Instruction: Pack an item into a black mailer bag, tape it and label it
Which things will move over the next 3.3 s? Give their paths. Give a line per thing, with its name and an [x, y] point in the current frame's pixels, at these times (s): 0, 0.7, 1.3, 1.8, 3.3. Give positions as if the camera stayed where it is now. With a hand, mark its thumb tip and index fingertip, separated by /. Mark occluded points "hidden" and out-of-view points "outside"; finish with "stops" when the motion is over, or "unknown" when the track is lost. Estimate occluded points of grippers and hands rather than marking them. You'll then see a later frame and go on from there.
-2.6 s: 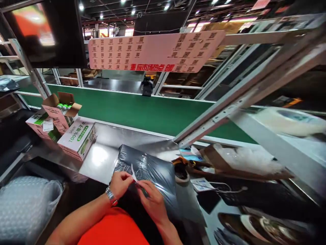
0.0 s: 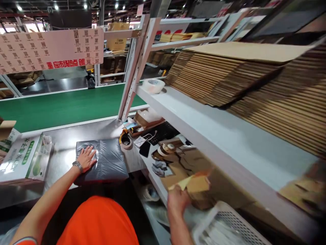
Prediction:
yellow backing sheet of fragile stickers: [191, 182] [112, 161] [107, 159] [104, 190] [74, 190]
red and yellow fragile sticker: hidden [102, 164] [101, 170] [95, 179] [110, 151]
left hand: [95, 159]/[95, 151] [94, 154]/[94, 151] [98, 168]/[98, 168] [93, 169]/[90, 177] [58, 178]/[62, 186]
right hand: [174, 183]/[174, 179] [126, 181]/[115, 170] [100, 172]/[102, 158] [98, 173]/[96, 169] [113, 149]/[115, 148]

